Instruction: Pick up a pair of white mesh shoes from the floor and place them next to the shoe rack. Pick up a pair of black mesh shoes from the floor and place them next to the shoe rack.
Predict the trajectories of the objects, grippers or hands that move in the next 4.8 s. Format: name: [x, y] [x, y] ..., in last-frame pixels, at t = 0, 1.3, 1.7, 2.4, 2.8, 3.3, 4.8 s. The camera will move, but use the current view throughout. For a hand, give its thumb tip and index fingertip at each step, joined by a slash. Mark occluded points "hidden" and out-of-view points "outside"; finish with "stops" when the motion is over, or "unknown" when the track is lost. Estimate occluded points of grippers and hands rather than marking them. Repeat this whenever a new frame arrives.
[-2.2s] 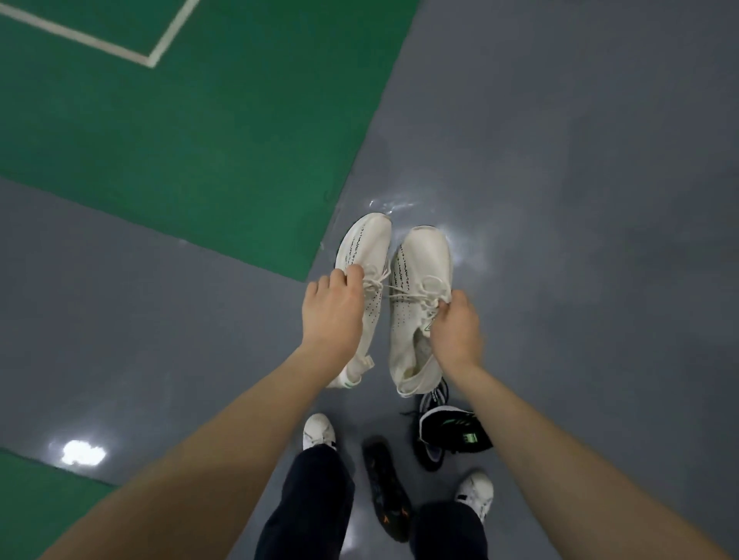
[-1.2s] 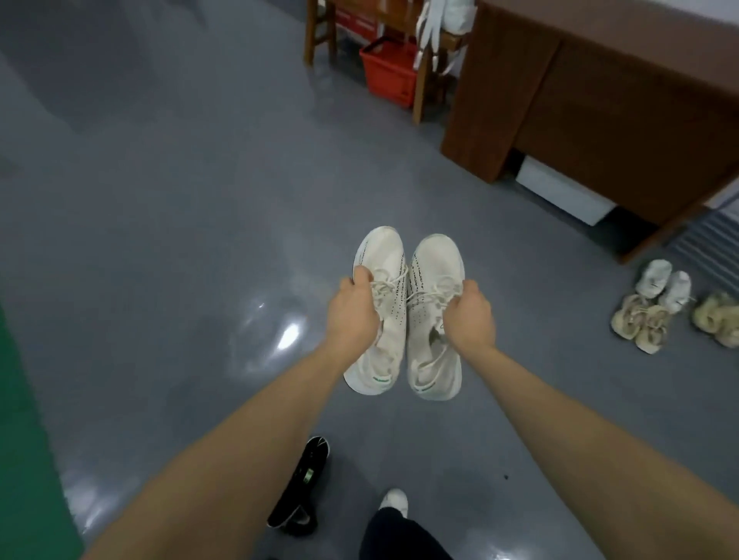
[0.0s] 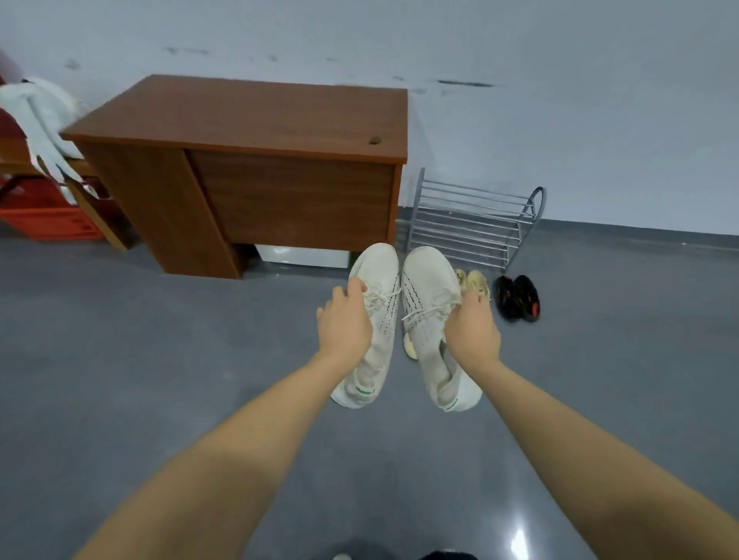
white mesh shoe: [372, 323] [501, 240] [485, 276] [466, 327] stops
white mesh shoe: [436, 327] [535, 237] [512, 275] [487, 327] [481, 326] stops
left hand: [349, 309]/[362, 285] [488, 232]/[489, 222] [477, 267]/[475, 255] [460, 321]/[459, 313] [460, 325]/[453, 317] [469, 291]/[465, 289] [509, 284]/[488, 290]
right hand: [471, 310]/[464, 303] [551, 230]/[549, 230] [525, 270]/[524, 268] [500, 325]/[498, 323] [489, 324]/[486, 324] [497, 291]/[495, 292] [486, 245]/[488, 254]

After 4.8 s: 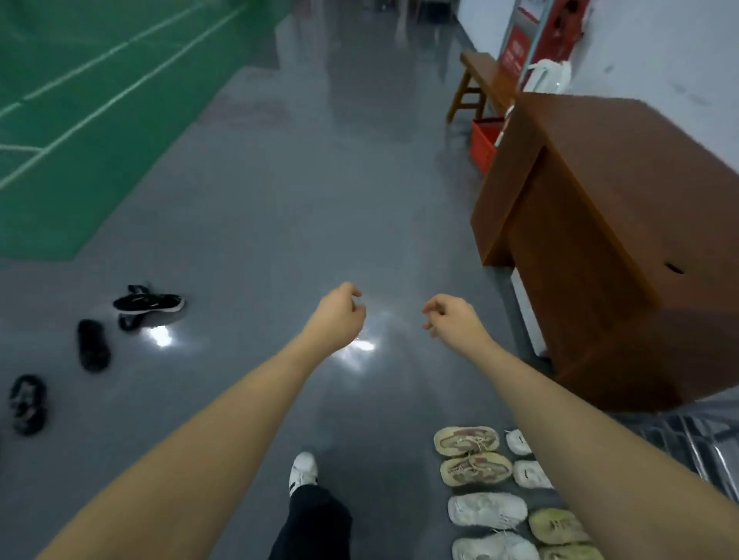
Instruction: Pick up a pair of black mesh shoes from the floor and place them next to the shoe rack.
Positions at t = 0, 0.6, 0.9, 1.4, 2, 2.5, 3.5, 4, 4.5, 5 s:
black and gray mesh shoe: [28, 404] [28, 404] [28, 404] [28, 404] [28, 404] [28, 404] [28, 404] [22, 390] [29, 334] [57, 303]
left hand: [363, 301]/[362, 292] outside outside outside outside outside outside outside [10, 335]/outside [30, 304]/[32, 302]
right hand: [439, 313]/[426, 315] [105, 343]/[85, 343] outside outside outside outside [3, 396]/[25, 390] [23, 384]/[24, 383] [28, 329]/[25, 326] [55, 294]/[58, 293]

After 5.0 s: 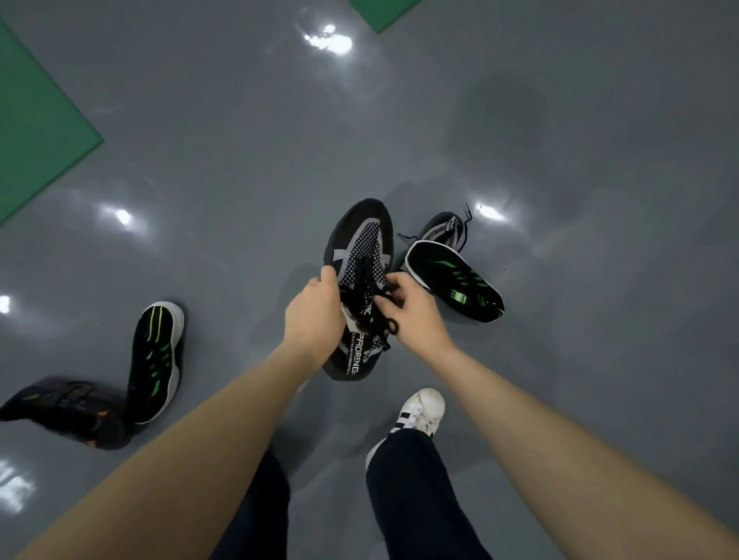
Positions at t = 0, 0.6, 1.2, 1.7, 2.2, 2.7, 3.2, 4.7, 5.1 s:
black and gray mesh shoe: [360, 289] [343, 271] [346, 267] [353, 242] [402, 231] outside hidden hidden hidden
black and gray mesh shoe: [439, 238] [439, 238] [432, 243] [428, 248] [520, 227] outside hidden hidden hidden
left hand: [325, 296]/[329, 288] [320, 265]/[322, 266] [323, 257]/[324, 260] [324, 235]/[326, 236] [360, 217]/[366, 215] unknown
right hand: [375, 294]/[377, 280] [384, 290]/[402, 284] [401, 289]/[406, 282] [433, 294]/[431, 280] [542, 316]/[541, 287] unknown

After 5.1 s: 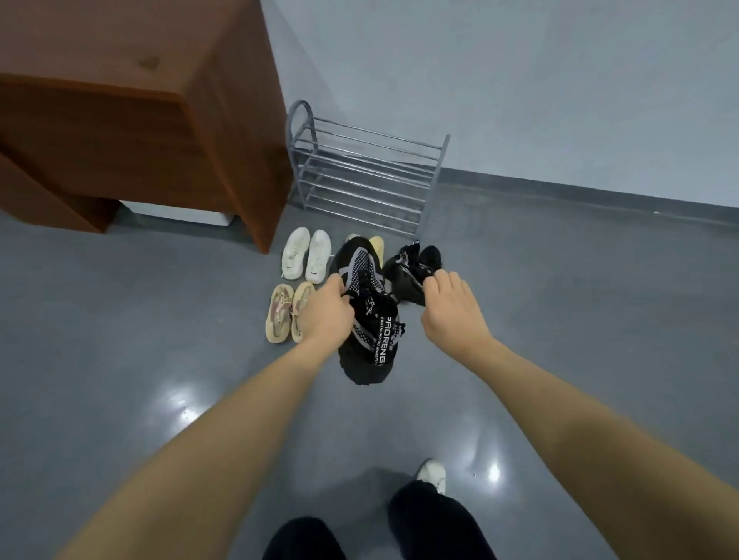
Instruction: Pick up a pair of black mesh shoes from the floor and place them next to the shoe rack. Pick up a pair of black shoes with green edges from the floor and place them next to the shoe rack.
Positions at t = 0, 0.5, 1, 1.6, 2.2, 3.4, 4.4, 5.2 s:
black and gray mesh shoe: [366, 309] [394, 301] [398, 329] [393, 329] [393, 335] [391, 338] [391, 338] hidden
black and gray mesh shoe: [412, 281] [432, 293] [423, 323] [415, 333] [418, 339] [414, 342] [414, 342] hidden
left hand: [339, 293]/[340, 297] [378, 293]/[379, 296] [390, 318]/[388, 321] [383, 327]/[383, 327] [382, 336]/[388, 326] [346, 315]/[345, 312] [25, 423]/[50, 408] unknown
right hand: [443, 316]/[431, 303] [443, 325]/[437, 311] [424, 350]/[423, 340] [418, 339]/[426, 333] [426, 345]/[426, 343] [392, 306]/[392, 308] [155, 338]/[148, 345] outside

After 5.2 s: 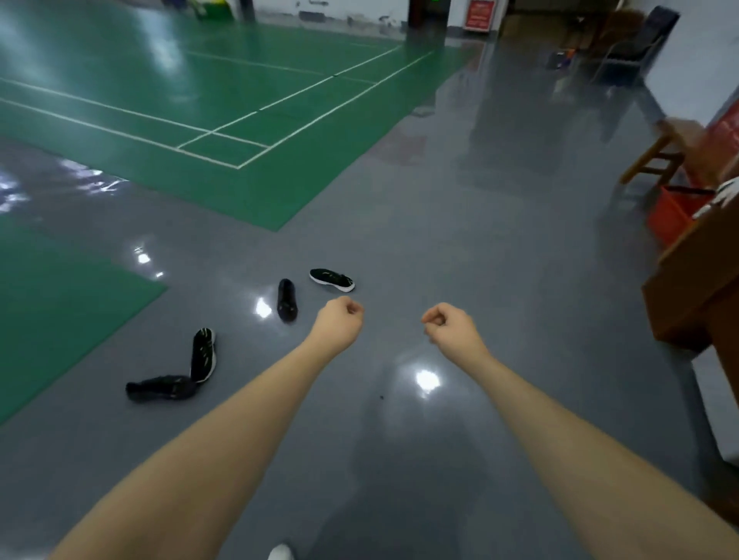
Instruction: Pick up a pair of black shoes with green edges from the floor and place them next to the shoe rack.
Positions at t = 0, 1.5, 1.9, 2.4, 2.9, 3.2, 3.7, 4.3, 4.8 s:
black shoe with green stripes: [203, 354] [203, 354] [203, 354] [203, 354] [202, 353] [200, 346] [186, 305] [193, 269] [246, 249]
left hand: [358, 311]/[364, 314] [135, 229]/[142, 233] [113, 248]/[121, 252] [158, 307]/[162, 309] [189, 343]/[187, 344] [191, 339]/[187, 340] [176, 297]/[169, 300] [173, 263]/[174, 258] [228, 240]/[232, 239]
right hand: [434, 328]/[425, 324] [188, 235]/[183, 236] [158, 248]/[153, 247] [186, 304]/[187, 305] [202, 345]/[211, 342] [204, 338]/[203, 335] [196, 292]/[189, 292] [204, 259]/[203, 260] [257, 237]/[254, 240]

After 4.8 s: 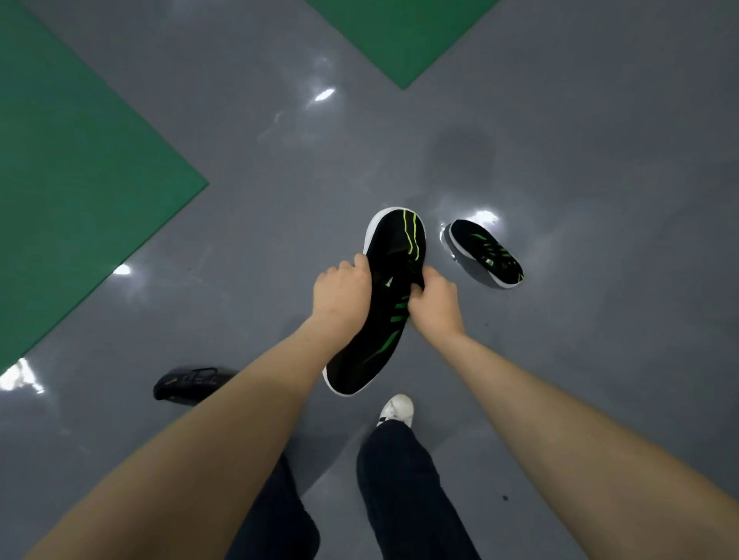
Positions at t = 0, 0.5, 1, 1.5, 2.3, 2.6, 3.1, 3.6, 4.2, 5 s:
black shoe with green stripes: [382, 300] [438, 248] [455, 233] [446, 246] [459, 221] [500, 194] outside outside outside outside
black shoe with green stripes: [485, 253] [485, 253] [485, 253] [484, 250] [510, 228] [556, 213] outside outside outside outside
left hand: [345, 282]/[354, 272] [422, 215]/[421, 215] [443, 201]/[444, 200] [434, 226]/[437, 226] [451, 195]/[449, 194] [499, 154]/[494, 155] outside outside unknown
right hand: [420, 285]/[410, 284] [482, 228]/[472, 229] [489, 211]/[486, 211] [478, 252]/[486, 242] [522, 236]/[512, 220] [576, 217]/[567, 193] outside outside unknown

